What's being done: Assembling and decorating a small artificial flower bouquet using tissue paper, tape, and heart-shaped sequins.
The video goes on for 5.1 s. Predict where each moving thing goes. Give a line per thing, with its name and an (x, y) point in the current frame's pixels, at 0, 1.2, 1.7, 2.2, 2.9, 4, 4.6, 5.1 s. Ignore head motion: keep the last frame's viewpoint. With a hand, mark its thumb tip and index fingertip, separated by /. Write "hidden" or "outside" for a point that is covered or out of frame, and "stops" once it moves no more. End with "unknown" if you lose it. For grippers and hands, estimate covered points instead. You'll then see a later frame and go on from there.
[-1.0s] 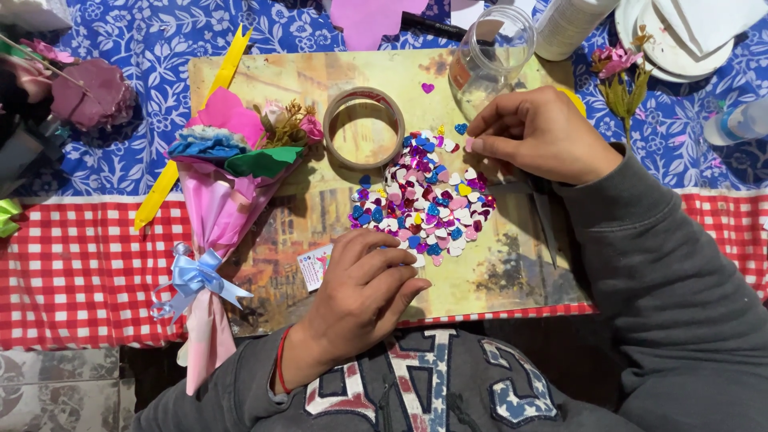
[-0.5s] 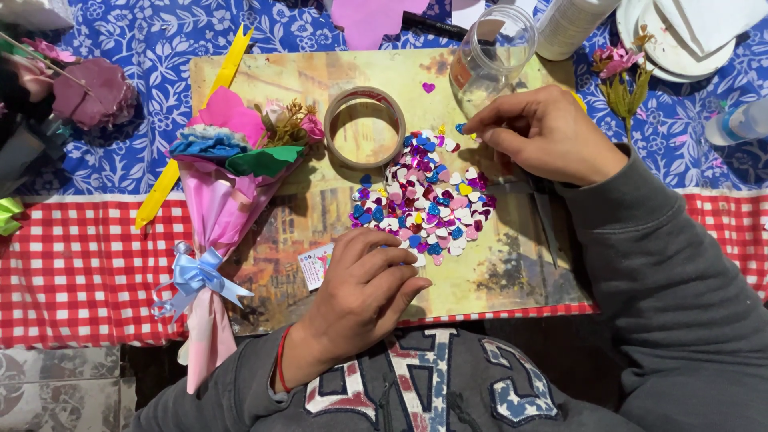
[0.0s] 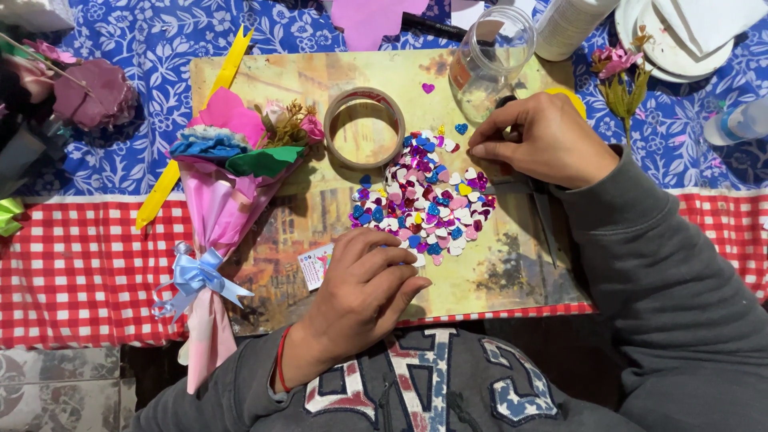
left hand: (424, 285)/(412, 275) (424, 285)/(411, 274) (423, 285)/(411, 274) (424, 286)/(411, 275) (424, 288)/(412, 278) (424, 288)/(412, 277) (425, 292)/(413, 284) (433, 325)/(413, 325)
right hand: (477, 151)/(476, 142) (487, 121)/(490, 110) (476, 154)/(484, 140) (486, 137)/(491, 127) (449, 186)/(445, 172) (473, 153)/(479, 141) (477, 140)/(483, 132) (433, 198)/(415, 167)

